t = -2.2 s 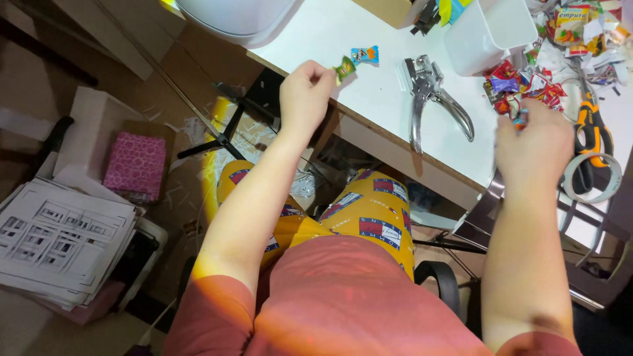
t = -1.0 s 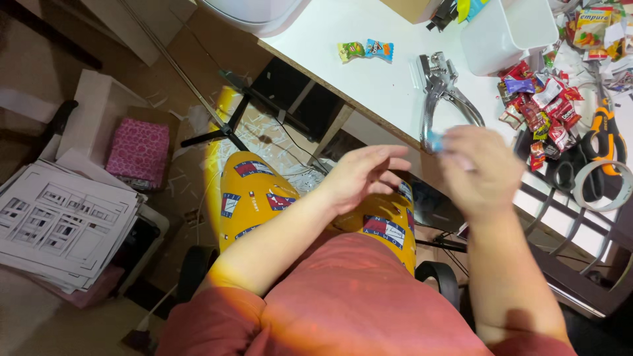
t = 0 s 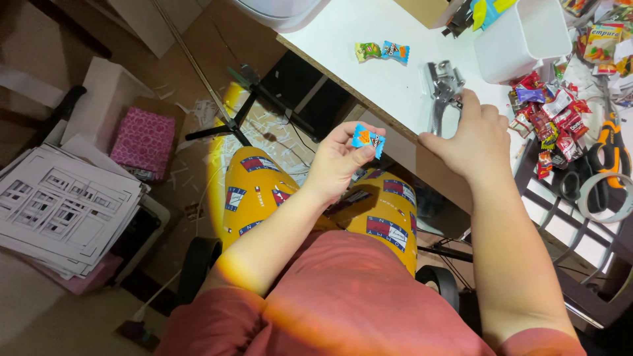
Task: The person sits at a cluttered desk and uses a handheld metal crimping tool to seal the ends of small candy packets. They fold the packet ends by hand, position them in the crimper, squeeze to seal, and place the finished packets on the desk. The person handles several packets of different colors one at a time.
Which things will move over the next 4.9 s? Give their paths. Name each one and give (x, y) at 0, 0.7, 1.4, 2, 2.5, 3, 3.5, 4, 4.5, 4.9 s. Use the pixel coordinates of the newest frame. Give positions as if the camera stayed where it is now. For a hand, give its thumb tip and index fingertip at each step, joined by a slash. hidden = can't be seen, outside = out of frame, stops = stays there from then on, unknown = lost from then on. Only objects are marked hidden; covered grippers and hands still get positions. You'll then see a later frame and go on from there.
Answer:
blue and orange candy packet: (368, 141) (352, 124) (366, 137) (376, 148) (380, 147) (386, 147) (385, 148) (381, 148) stops
metal crimping pliers: (447, 96) (393, 177) (404, 171) (414, 170) (412, 169) (421, 169) (420, 168) (414, 169) (412, 168) (409, 165)
left hand: (374, 146)/(373, 127) (367, 135)/(351, 109) (378, 146)/(365, 123) (389, 156)/(381, 135) (393, 156)/(386, 135) (396, 156)/(388, 132) (394, 162)/(387, 137) (390, 163)/(383, 140) (389, 156)/(382, 132) (386, 153)/(380, 130)
right hand: (423, 138)/(465, 95) (439, 248)/(379, 184) (467, 242)/(385, 182) (479, 241)/(396, 183) (474, 246)/(393, 184) (506, 241)/(402, 185) (498, 221)/(398, 181) (480, 226)/(413, 190) (466, 242)/(397, 185) (451, 236)/(395, 180)

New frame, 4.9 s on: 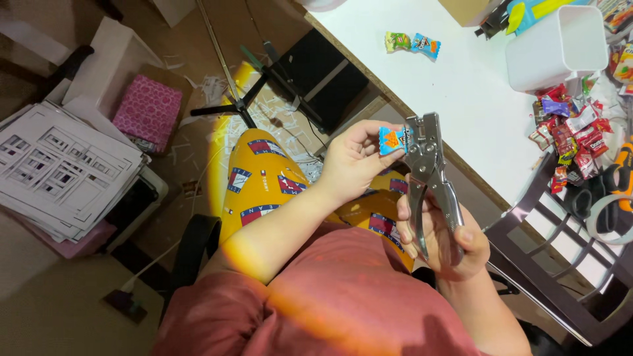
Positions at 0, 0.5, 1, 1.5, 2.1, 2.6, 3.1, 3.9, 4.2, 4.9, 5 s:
blue and orange candy packet: (393, 140) (407, 149) (383, 135) (390, 139) (405, 155) (404, 161) (405, 168) stops
metal crimping pliers: (426, 163) (432, 170) (478, 147) (475, 123) (475, 107) stops
left hand: (401, 149)/(397, 124) (405, 156)/(409, 133) (391, 151)/(386, 125) (396, 155)/(392, 129) (411, 170)/(411, 141) (408, 175)/(408, 148) (408, 182)/(409, 156) stops
right hand: (461, 240)/(408, 178) (466, 244)/(414, 176) (464, 196)/(492, 139) (457, 163)/(494, 120) (424, 172)/(434, 156) (414, 171)/(416, 165) (415, 169)/(419, 176) (422, 184)/(422, 182) (416, 180)/(416, 176) stops

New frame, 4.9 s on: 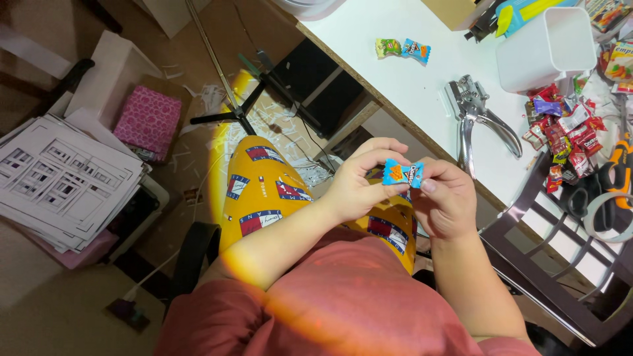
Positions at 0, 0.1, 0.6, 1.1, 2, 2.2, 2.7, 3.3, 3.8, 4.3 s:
blue and orange candy packet: (403, 174) (402, 173) (405, 178) (406, 181) (396, 166) (399, 167) (393, 154) (391, 147) (399, 156) (391, 170)
left hand: (408, 187)/(406, 163) (408, 186)/(406, 162) (410, 191)/(410, 166) (409, 192)/(409, 168) (400, 179)/(399, 159) (403, 181)/(401, 159) (398, 167)/(395, 145) (399, 159)/(394, 138) (404, 167)/(399, 147) (395, 176)/(394, 156)
right hand: (419, 184)/(417, 180) (419, 183)/(416, 179) (423, 187)/(421, 185) (429, 183)/(426, 186) (548, 86)/(546, 85) (578, 40)/(573, 33) (545, 59)/(545, 48) (560, 53)/(546, 52) (439, 146)/(437, 140) (408, 168)/(409, 164)

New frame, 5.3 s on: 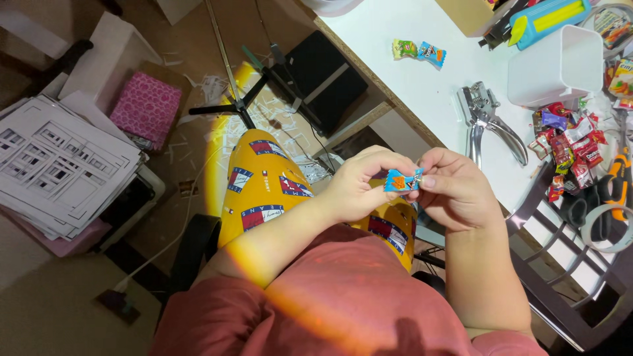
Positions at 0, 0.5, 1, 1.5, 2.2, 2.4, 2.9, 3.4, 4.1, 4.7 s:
blue and orange candy packet: (404, 181) (404, 179) (402, 155) (396, 154) (397, 154) (397, 154) (396, 151) (388, 143) (382, 142) (378, 140)
metal crimping pliers: (482, 116) (482, 116) (482, 116) (482, 116) (482, 116) (481, 115) (468, 119) (450, 164) (403, 187) (412, 184)
left hand: (408, 190)/(412, 171) (411, 186)/(414, 168) (404, 161)/(406, 150) (397, 158)/(400, 152) (400, 160)/(400, 153) (399, 159)/(401, 153) (399, 161)/(396, 149) (392, 150)/(395, 135) (386, 148)/(391, 135) (384, 150)/(385, 127)
right hand: (418, 185)/(423, 172) (412, 180)/(416, 172) (417, 168)/(414, 164) (434, 152)/(457, 133) (464, 143)/(507, 112) (463, 155)/(503, 108) (452, 160)/(492, 107) (511, 221)/(409, 167) (451, 248)/(376, 189) (461, 251)/(382, 186)

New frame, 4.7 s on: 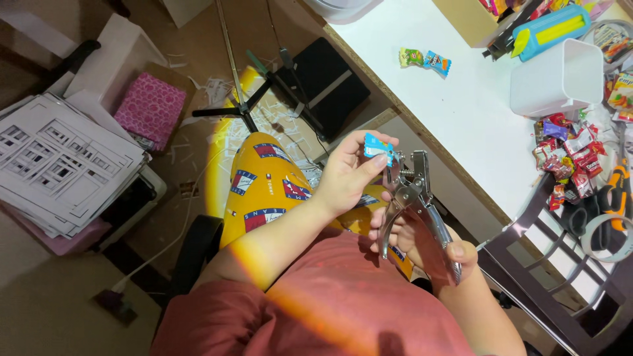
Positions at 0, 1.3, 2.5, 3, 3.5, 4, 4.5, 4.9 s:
blue and orange candy packet: (379, 149) (386, 153) (382, 144) (384, 135) (395, 132) (404, 146) (406, 155) (404, 160)
metal crimping pliers: (411, 194) (406, 201) (399, 193) (395, 185) (400, 179) (399, 188) (401, 193) (399, 197)
left hand: (385, 158)/(386, 136) (389, 160)/(397, 147) (381, 155)/(394, 145) (407, 194)/(396, 166) (412, 219)/(409, 185) (418, 231)/(419, 176) (420, 233)/(420, 199) (413, 236)/(415, 207)
right hand: (459, 260)/(382, 194) (459, 261)/(380, 208) (428, 254)/(378, 202) (402, 238)/(383, 203) (396, 232)/(408, 182) (387, 228)/(389, 186) (378, 231)/(378, 193) (372, 235)/(372, 200)

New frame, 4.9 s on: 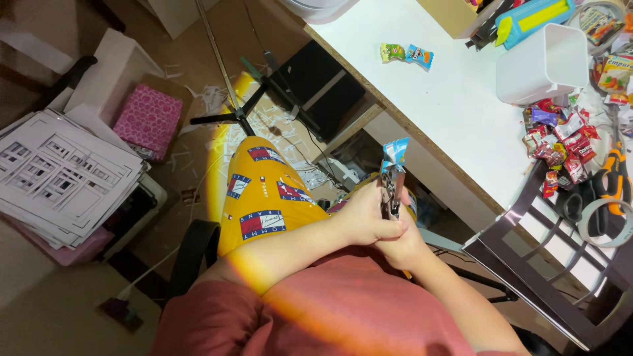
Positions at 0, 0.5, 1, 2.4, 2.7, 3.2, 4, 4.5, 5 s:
blue and orange candy packet: (395, 152) (398, 139) (387, 135) (420, 59) stops
metal crimping pliers: (392, 190) (396, 184) (398, 182) (459, 104) (464, 93) stops
red and yellow candy packet: hidden hidden hidden hidden hidden hidden (490, 162) (444, 169) (428, 174)
left hand: (406, 228)/(408, 199) (378, 151)/(400, 132) (386, 144)/(403, 131) (408, 73)/(395, 9) (401, 66)/(401, 13) (398, 69)/(397, 20) (437, 142)/(440, 115) (442, 162)/(448, 150) (435, 184)/(445, 161)
right hand: (369, 230)/(367, 195) (388, 255)/(366, 208) (456, 250)/(373, 191) (442, 150)/(466, 109) (453, 134)/(473, 105) (533, 158)/(541, 140) (502, 166)/(524, 145) (446, 179)/(459, 151) (428, 186)/(441, 155)

